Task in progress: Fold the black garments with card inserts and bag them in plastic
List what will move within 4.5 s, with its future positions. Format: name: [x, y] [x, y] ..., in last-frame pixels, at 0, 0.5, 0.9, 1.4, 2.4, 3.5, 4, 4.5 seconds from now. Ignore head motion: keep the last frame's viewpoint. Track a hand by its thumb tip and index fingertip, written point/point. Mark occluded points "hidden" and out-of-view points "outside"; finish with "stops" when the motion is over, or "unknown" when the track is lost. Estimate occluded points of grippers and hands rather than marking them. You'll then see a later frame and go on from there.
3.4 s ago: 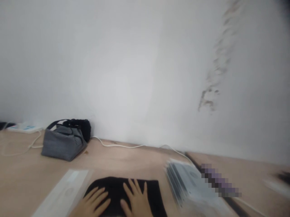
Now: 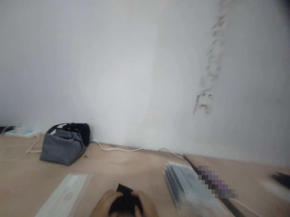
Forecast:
black garment: [125, 202] [125, 204] [124, 207] [120, 205] [138, 201] [128, 203] [126, 199] [123, 196]
printed clear plastic bag: [66, 196] [66, 196] [66, 196] [65, 199] [109, 200] [107, 200] [109, 198] [119, 195]
left hand: [118, 212]/[124, 195] [121, 188]/[121, 189] [120, 204]/[125, 194] [83, 196]/[81, 189] [119, 205]/[117, 212] [121, 203]/[123, 204] [122, 203]/[123, 206] unknown

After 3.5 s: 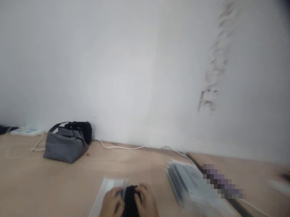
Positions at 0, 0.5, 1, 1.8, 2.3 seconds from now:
black garment: [130, 201] [128, 198] [125, 194] [130, 192] [129, 189]
printed clear plastic bag: [109, 198] [111, 196] [121, 193] [129, 191] [129, 191]

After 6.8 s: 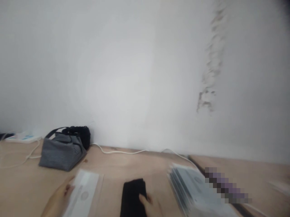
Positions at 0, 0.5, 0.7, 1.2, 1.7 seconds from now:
left hand: [70, 185]/[74, 179] [146, 216]/[144, 195] [144, 211]/[143, 194] [101, 192]/[101, 183] [111, 187]/[114, 182]
right hand: [139, 194]/[137, 194] [145, 194]/[145, 191] [146, 192]/[145, 190] [149, 198]/[148, 189] [154, 193]/[153, 187]

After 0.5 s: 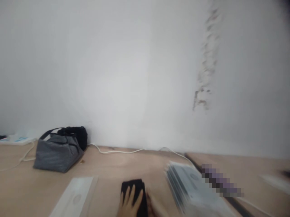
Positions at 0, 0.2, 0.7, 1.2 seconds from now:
black garment: [134, 197] [134, 197] [127, 199] [131, 197]
left hand: [143, 215]/[142, 193] [142, 209]/[140, 192] [98, 192]/[98, 183] [109, 187]/[111, 182]
right hand: [142, 192]/[142, 189] [143, 190]/[142, 188] [146, 196]/[145, 188] [151, 191]/[150, 185]

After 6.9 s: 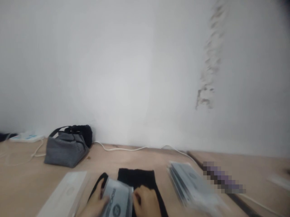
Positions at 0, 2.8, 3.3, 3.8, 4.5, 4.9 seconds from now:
printed clear plastic bag: [117, 200] hidden [70, 191] stops
black garment: [117, 202] hidden [141, 195] [135, 188] [133, 185] [130, 188]

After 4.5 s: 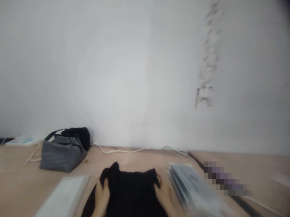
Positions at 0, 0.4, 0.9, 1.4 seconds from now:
black garment: [131, 190] [128, 193] [126, 195] [126, 200]
left hand: [104, 181]/[103, 174] [107, 175]/[107, 170] [100, 181]/[103, 181] outside/[119, 208]
right hand: [155, 184]/[154, 172] [152, 180]/[145, 171] [155, 188]/[150, 182] unknown

